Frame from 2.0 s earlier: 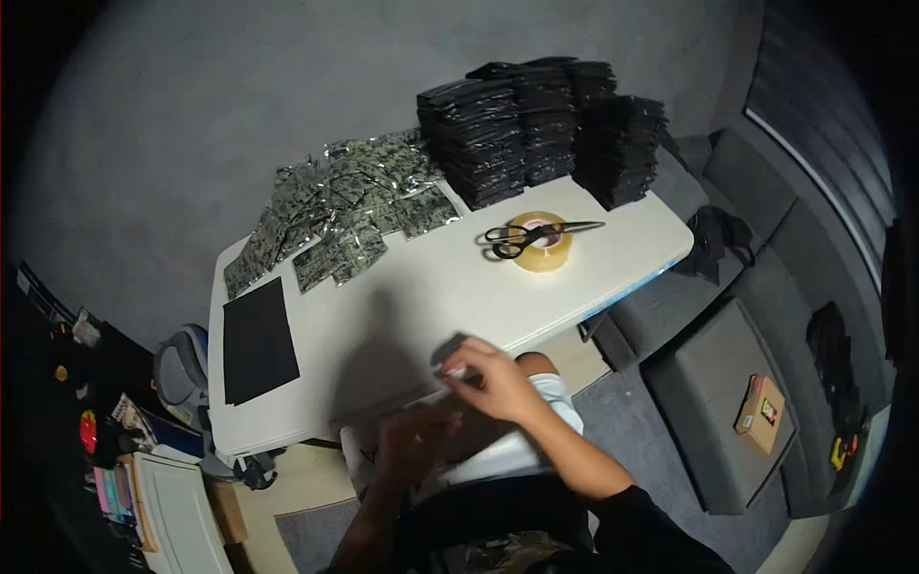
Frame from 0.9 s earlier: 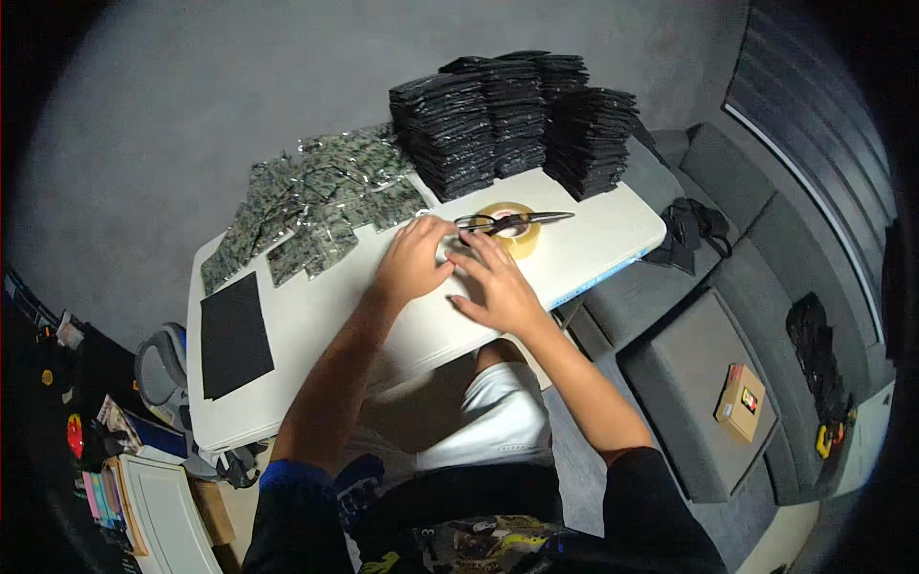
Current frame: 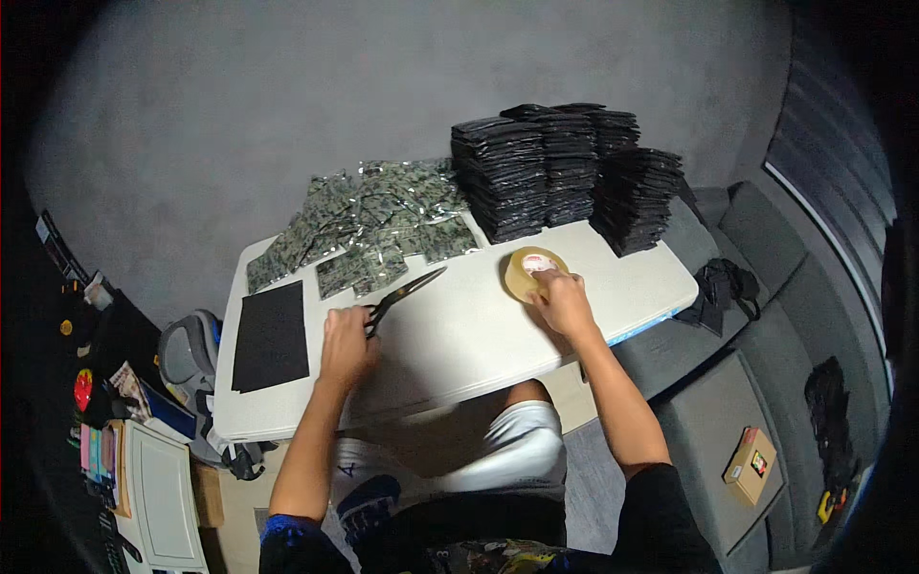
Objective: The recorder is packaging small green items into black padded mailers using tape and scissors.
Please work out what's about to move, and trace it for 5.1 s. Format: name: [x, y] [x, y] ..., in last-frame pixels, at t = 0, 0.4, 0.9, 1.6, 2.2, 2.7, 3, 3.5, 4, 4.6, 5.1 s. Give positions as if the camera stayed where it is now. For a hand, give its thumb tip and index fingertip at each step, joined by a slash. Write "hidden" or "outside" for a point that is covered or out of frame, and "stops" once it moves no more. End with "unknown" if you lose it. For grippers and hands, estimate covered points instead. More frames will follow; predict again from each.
black-handled scissors: [388, 300] [355, 318] stops
roll of clear yellowish packing tape: [536, 274] [467, 283] [460, 301] [460, 304] [458, 305] [454, 310] [471, 299] [474, 308] [496, 301] [521, 277] [519, 282]
left hand: [371, 339]/[365, 321] [352, 353]/[341, 337] [431, 277]/[442, 267] [436, 289]/[443, 278] [428, 285]/[431, 282] [419, 290]/[421, 288] [408, 297]/[410, 299] [417, 310]/[418, 311] [395, 299]/[392, 294] [382, 305]/[381, 304] [375, 298]/[374, 297]
right hand: [532, 300]/[537, 285] [490, 316]/[487, 297] [484, 334]/[477, 316] [486, 339]/[476, 322] [481, 339]/[477, 318] [477, 346]/[472, 323] [477, 329]/[481, 308] [470, 338]/[475, 315] [495, 332]/[501, 306] [505, 282]/[519, 268] [511, 298]/[513, 284]

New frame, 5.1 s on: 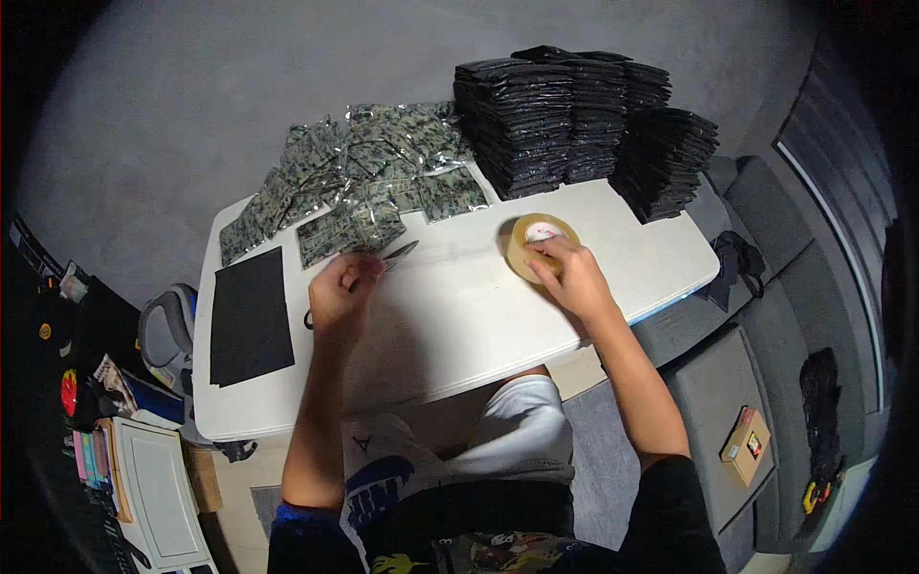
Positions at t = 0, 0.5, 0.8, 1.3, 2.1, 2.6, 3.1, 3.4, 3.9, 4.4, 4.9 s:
black-handled scissors: [360, 280] [360, 280] [360, 280] [360, 280] [361, 283] [408, 285] [465, 287] [464, 288] [491, 321] [436, 333] [425, 295]
roll of clear yellowish packing tape: [543, 248] [572, 232] stops
left hand: [371, 266]/[369, 266] [392, 270]/[387, 268] [400, 271]/[396, 269] [398, 282]/[385, 260] [392, 235]/[390, 242] [386, 239]/[383, 243] [369, 218]/[392, 234] [355, 208]/[397, 229] [399, 231]/[400, 233] [392, 225]/[393, 234] [390, 227]/[397, 237]
right hand: [532, 266]/[534, 250] [526, 242]/[535, 218] [417, 273]/[417, 257] [429, 261]/[435, 254] [349, 359]/[334, 334] [421, 325]/[414, 324] [511, 314]/[511, 289] [510, 310]/[509, 276] [518, 374]/[508, 354] [463, 369]/[428, 364] [446, 328]/[415, 333]

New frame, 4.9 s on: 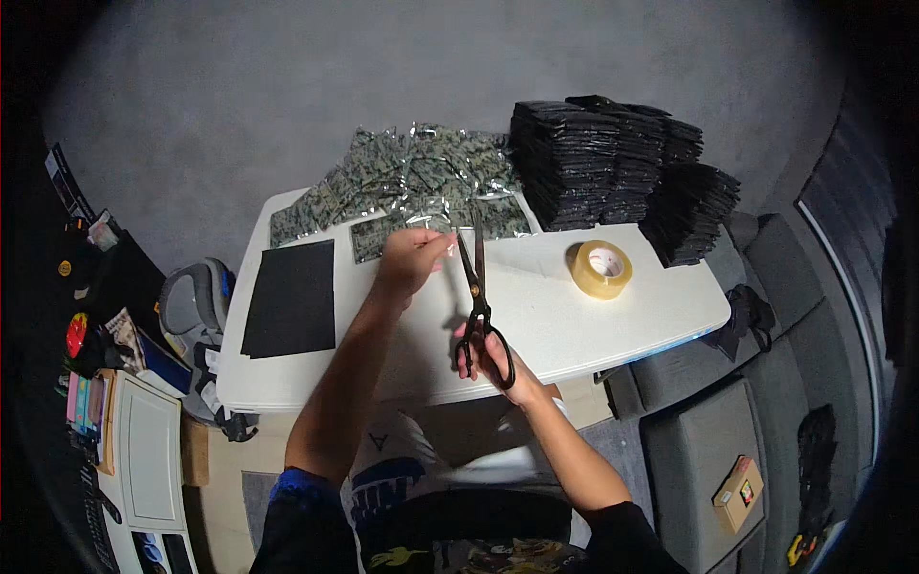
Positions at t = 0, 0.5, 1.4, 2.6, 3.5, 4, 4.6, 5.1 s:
black-handled scissors: [478, 298] [475, 299] [473, 304] [500, 306] [519, 309] [524, 314] [489, 354] [489, 354]
left hand: [450, 237]/[452, 248] [455, 243]/[450, 255] [453, 247]/[445, 266] [411, 243]/[415, 248] [474, 310]/[453, 269] [466, 315]/[448, 285] [451, 276]/[436, 247] [455, 287]/[442, 257]
right hand: [489, 332]/[456, 336] [488, 334]/[455, 338] [477, 332]/[456, 340] [498, 346]/[489, 332] [527, 352]/[534, 321] [536, 353]/[539, 318] [509, 351]/[502, 322] [495, 321]/[499, 318]

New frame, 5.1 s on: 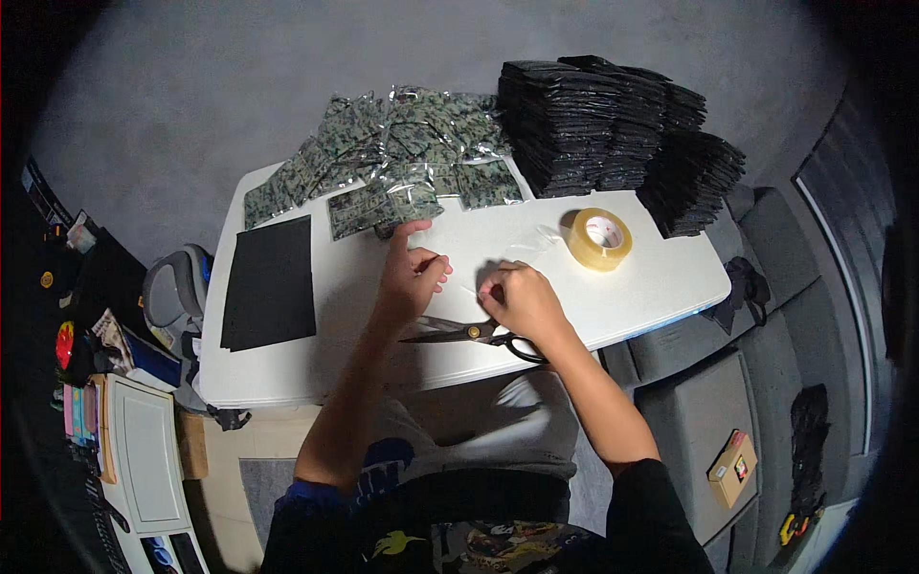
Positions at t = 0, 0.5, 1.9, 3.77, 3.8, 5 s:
black-handled scissors: [481, 331] [481, 331] [481, 331] [463, 314] [463, 310] [452, 287]
left hand: [443, 260]/[428, 227] [494, 246]/[461, 214] [396, 244]/[376, 212] [389, 230]/[387, 203] stops
right hand: [488, 295]/[492, 292] [508, 257]/[514, 251] [541, 283]/[551, 256] [485, 354]/[445, 351] [485, 349]/[446, 346] [465, 321]/[436, 323]

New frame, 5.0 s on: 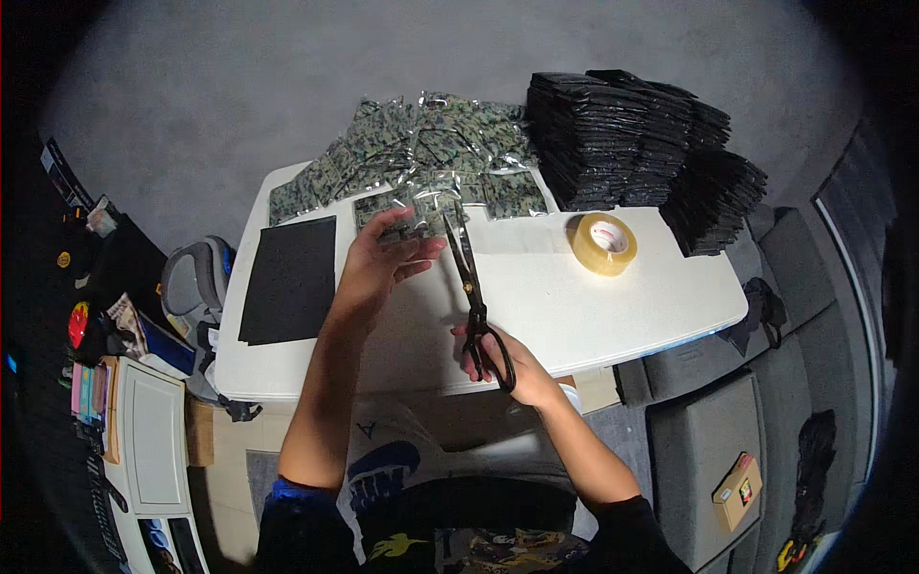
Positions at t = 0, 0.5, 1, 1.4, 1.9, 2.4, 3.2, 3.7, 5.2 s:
black-handled scissors: [472, 296] [472, 296] [472, 296] [474, 296] [475, 296] [473, 298] [590, 294] [577, 349] [457, 314]
left hand: [409, 239]/[408, 213] [406, 237]/[411, 213] [409, 238]/[411, 215] [411, 238]/[411, 215] [380, 230]/[383, 206] [391, 230]/[412, 200] [500, 290]/[468, 236] [523, 298]/[501, 229] [475, 216]/[461, 176]
right hand: [485, 331]/[455, 331] [487, 331]/[456, 331] [483, 332]/[456, 335] [478, 332]/[462, 341] [479, 332]/[463, 341] [478, 340]/[457, 336] [576, 353]/[579, 311] [589, 372]/[581, 333] [503, 289]/[497, 283]

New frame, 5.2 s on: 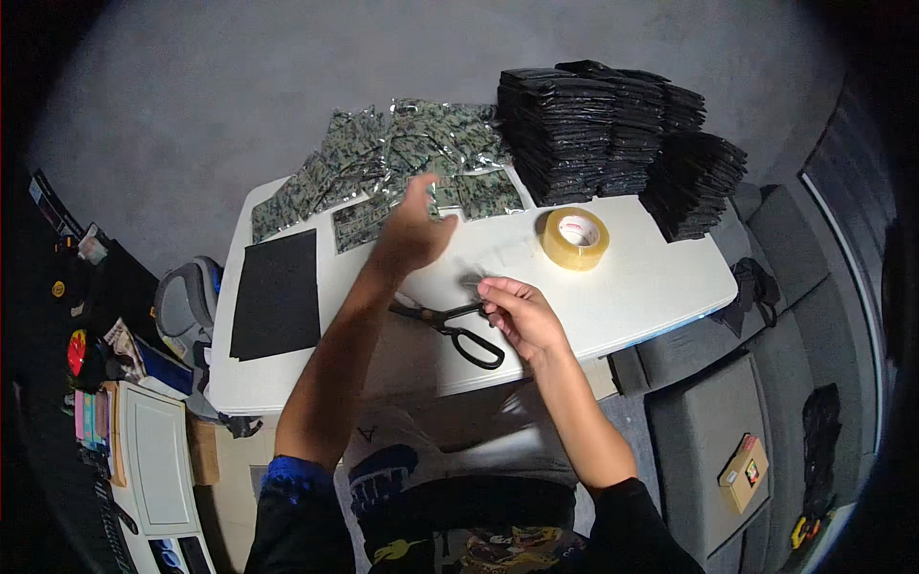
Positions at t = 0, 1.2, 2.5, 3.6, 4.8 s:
black-handled scissors: [435, 317] [435, 317] [519, 363] [457, 304] [432, 294]
left hand: [449, 220]/[433, 181] [431, 250]/[389, 191] [356, 233]/[366, 197] [352, 229]/[366, 192] [311, 262]/[326, 205]
right hand: [481, 290]/[475, 284] [476, 335]/[472, 312] [522, 416]/[500, 398] [477, 331]/[441, 348] [438, 314]/[430, 339]

